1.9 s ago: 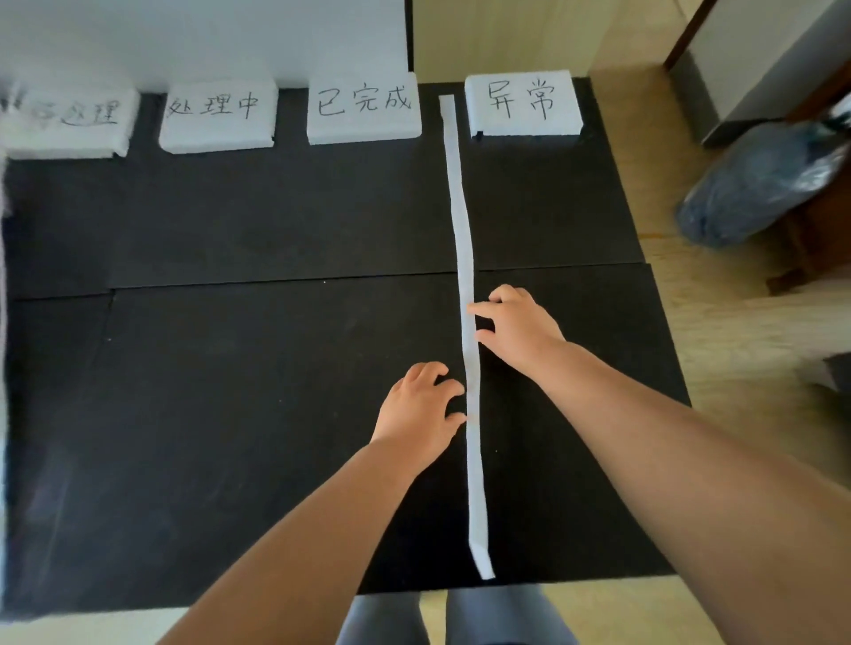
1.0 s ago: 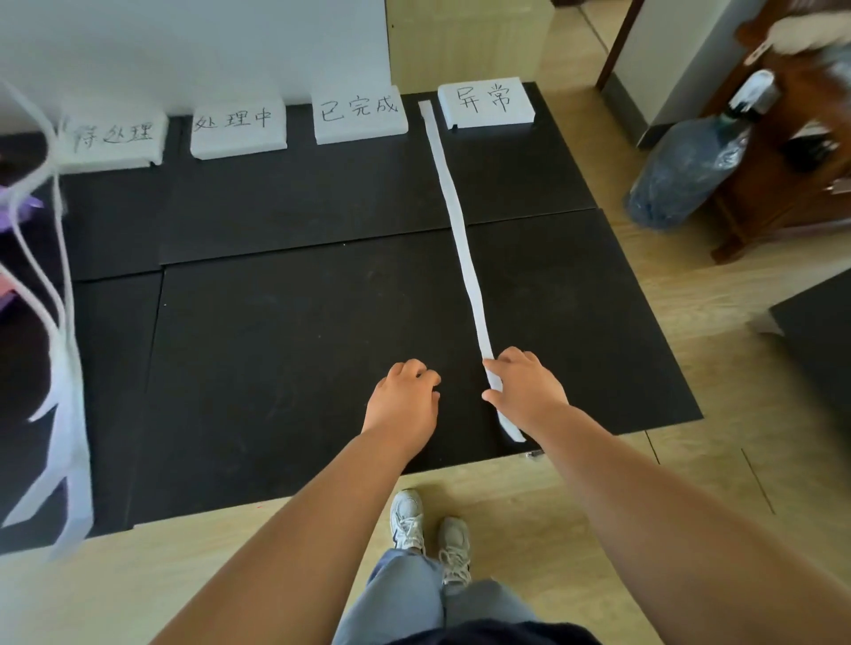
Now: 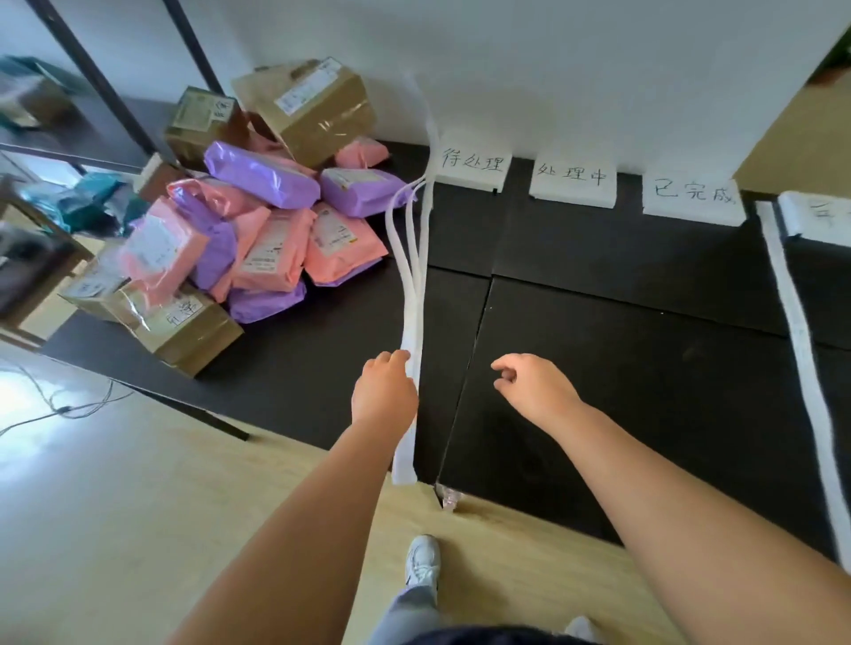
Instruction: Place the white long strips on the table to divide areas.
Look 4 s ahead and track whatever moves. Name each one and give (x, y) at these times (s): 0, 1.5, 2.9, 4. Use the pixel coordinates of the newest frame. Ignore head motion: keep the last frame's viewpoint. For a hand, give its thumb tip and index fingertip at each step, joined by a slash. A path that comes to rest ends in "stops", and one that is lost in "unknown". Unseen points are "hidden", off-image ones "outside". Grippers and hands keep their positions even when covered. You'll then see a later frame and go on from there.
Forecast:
long white strip: hidden (393, 258) (390, 310) (376, 251)
long white strip with yellowish stain: hidden (424, 315) (420, 329) (436, 276)
long white strip: hidden (421, 321) (417, 329) (430, 276)
left hand: (404, 373)/(404, 348) (341, 295)/(343, 293) (391, 266)/(392, 263) (357, 156)/(362, 180)
right hand: (499, 380)/(492, 359) (418, 345)/(430, 335) (433, 298)/(427, 298) (412, 229)/(416, 229)

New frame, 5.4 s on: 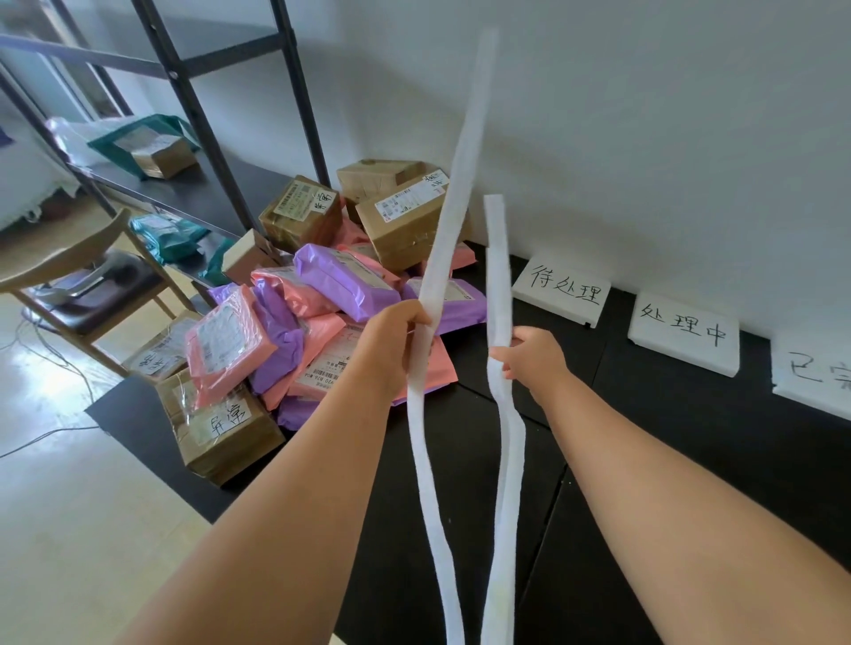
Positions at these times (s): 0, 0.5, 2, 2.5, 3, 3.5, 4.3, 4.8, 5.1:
long white strip: (418, 372) (463, 396) outside (799, 549) (769, 547) (769, 541) (759, 531) (755, 529) (752, 526)
long white strip with yellowish stain: (512, 426) (488, 443) stops
long white strip: (504, 426) (482, 440) stops
left hand: (429, 325)/(430, 323) (482, 343)/(481, 328) outside (813, 596)/(798, 578) (777, 607)/(765, 589) (772, 600)/(763, 584) (768, 577)/(761, 562) (759, 575)/(749, 561) (772, 533)/(768, 478)
right hand: (496, 354)/(501, 351) (519, 265)/(512, 280) outside (814, 459)/(806, 426) (774, 479)/(767, 439) (762, 455)/(767, 429) (758, 439)/(761, 411) (761, 438)/(755, 415) (765, 435)/(761, 414)

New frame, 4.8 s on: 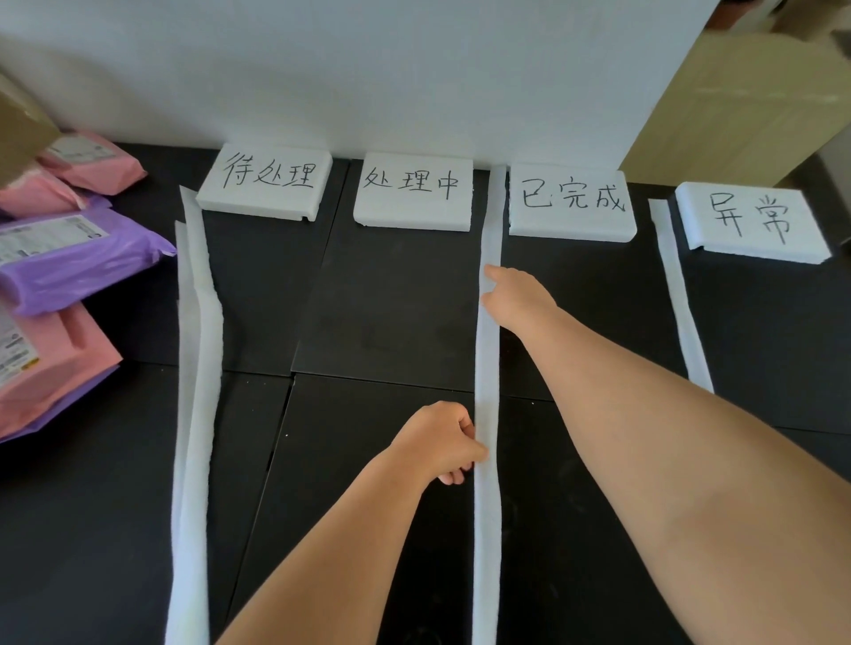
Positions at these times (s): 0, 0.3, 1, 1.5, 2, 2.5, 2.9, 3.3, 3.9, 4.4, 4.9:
long white strip: (487, 399) (488, 397) (486, 393) (488, 383) (491, 383) (487, 393) (488, 396) (489, 407) (518, 416) stops
long white strip with yellowish stain: (201, 406) (201, 406) (201, 406) (201, 406) (201, 406) (201, 406) (201, 406) (201, 406) (201, 406) (248, 431) (208, 441)
long white strip: (183, 406) (183, 406) (183, 406) (183, 406) (183, 406) (183, 406) (183, 406) (183, 406) (183, 406) (183, 406) (192, 472)
left hand: (484, 452)/(477, 440) (493, 402)/(488, 341) (489, 437)/(485, 379) (464, 533)/(463, 483) (433, 605)/(444, 554) outside/(435, 641) outside outside outside outside/(110, 614) (101, 616)/(113, 607)
right hand: (492, 294)/(490, 268) (496, 288)/(494, 265) (503, 303)/(488, 269) (496, 423)/(493, 383) (501, 567)/(493, 514) outside/(483, 615) outside outside outside/(272, 614) outside/(201, 605) outside

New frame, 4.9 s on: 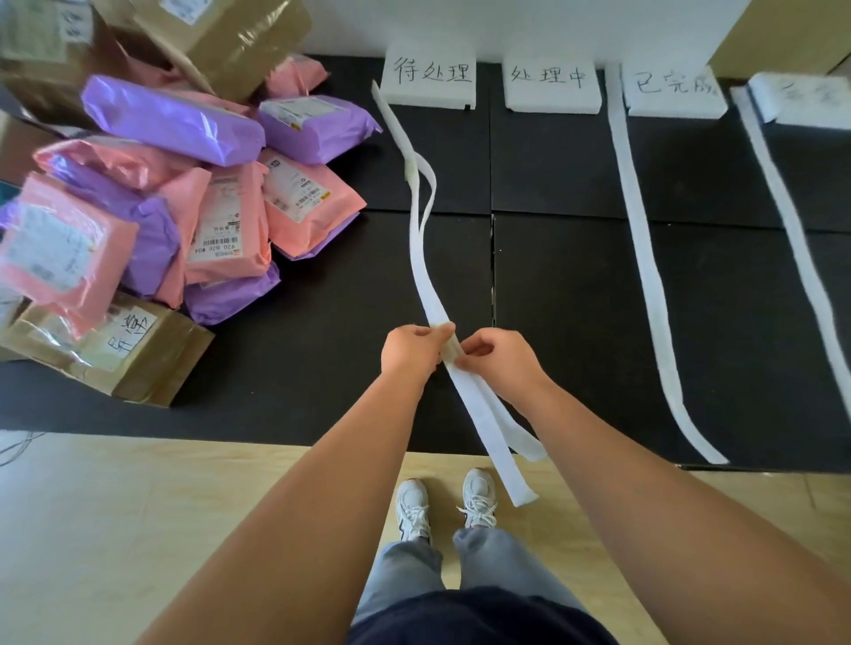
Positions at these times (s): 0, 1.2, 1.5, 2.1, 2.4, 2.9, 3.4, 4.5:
long white strip with yellowish stain: (422, 273) (453, 248) (487, 240) (484, 251) (472, 286) (472, 286) (473, 264) (494, 239)
long white strip: (425, 286) (367, 274) (381, 267) (398, 255) (394, 269) (383, 236) (382, 145) (362, 204)
left hand: (451, 323)/(439, 333) (365, 334)/(363, 327) (376, 328)/(365, 303) (400, 291)/(394, 269) (399, 250)/(393, 234) (392, 168)/(379, 156) (368, 150)/(366, 149) (425, 133)/(429, 133)
right hand: (455, 357)/(458, 348) (501, 321)/(496, 311) (506, 314)/(509, 301) (543, 286)/(535, 280) (515, 232)/(513, 225) (431, 155)/(437, 153) (435, 148)/(431, 151) (483, 128)/(491, 125)

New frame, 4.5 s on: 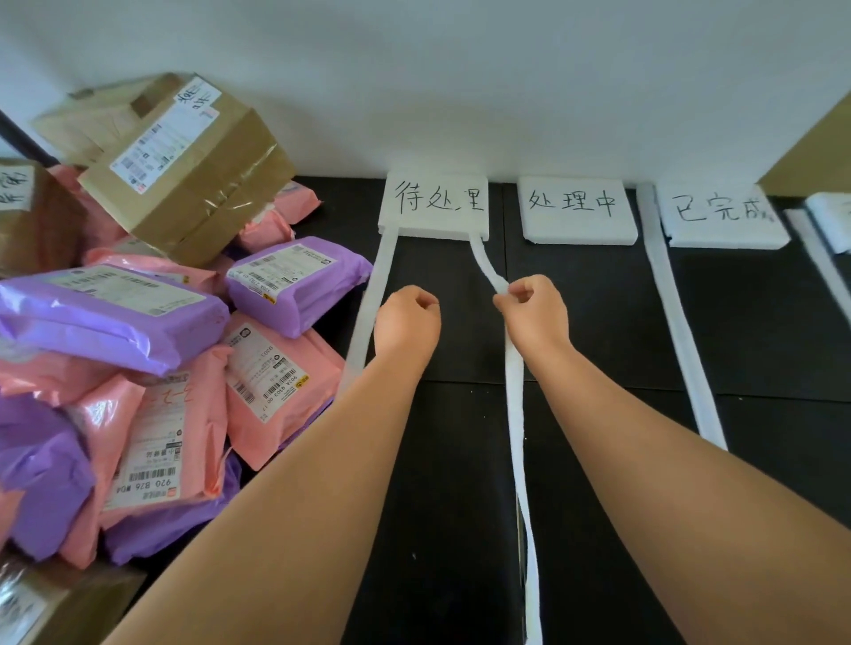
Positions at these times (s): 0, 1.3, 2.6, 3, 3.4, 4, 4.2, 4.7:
long white strip with yellowish stain: (515, 392) (517, 390) (518, 392) (517, 392) (515, 392) (517, 413) (517, 422) (521, 439)
left hand: (429, 303)/(434, 299) (513, 390)/(512, 394) (512, 400)/(505, 405) (510, 399)/(503, 404) (511, 425)/(510, 408) (507, 531)/(506, 532) (521, 575)/(507, 582) (523, 633)/(527, 610)
right hand: (502, 293)/(511, 286) (524, 305)/(522, 271) (510, 288)/(508, 245) (519, 286)/(508, 246) (527, 337)/(515, 306) (548, 474)/(549, 432) (558, 526)/(561, 485) (567, 638)/(558, 640)

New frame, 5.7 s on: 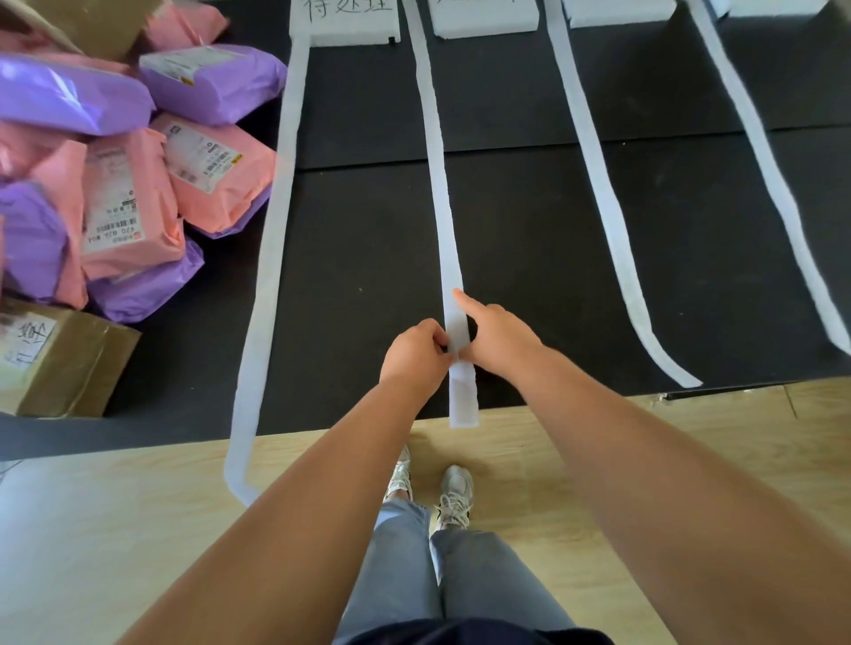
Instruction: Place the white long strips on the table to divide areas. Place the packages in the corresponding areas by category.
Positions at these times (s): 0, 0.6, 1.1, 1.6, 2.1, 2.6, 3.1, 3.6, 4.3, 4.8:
long white strip with yellowish stain: (441, 197) (441, 196) (443, 200) (457, 188) stops
long white strip: (273, 237) (273, 237) (273, 237) (273, 237) (273, 237) (350, 270) (368, 262) (401, 237) (400, 250) (382, 219)
purple mailer package with white label: (210, 81) (210, 81) (210, 81) (210, 81) (210, 81) (210, 81) (210, 81) (211, 72) (229, 65) (229, 45)
left hand: (449, 352)/(445, 344) (451, 363)/(444, 345) (453, 370)/(443, 342) (360, 335)/(362, 319) (258, 334)/(242, 309) (260, 305)/(269, 293) (276, 270)/(281, 261) (211, 102)/(231, 89) (222, 80)/(224, 68) (185, 68)/(163, 28)
right hand: (462, 347)/(455, 283) (471, 342)/(458, 327) (468, 304)/(450, 263) (467, 315)/(452, 296) (362, 277)/(359, 249) (290, 232)/(308, 225) (278, 134)/(296, 114) (314, 111)/(313, 94) (324, 125)/(329, 101) (324, 137)/(332, 116)

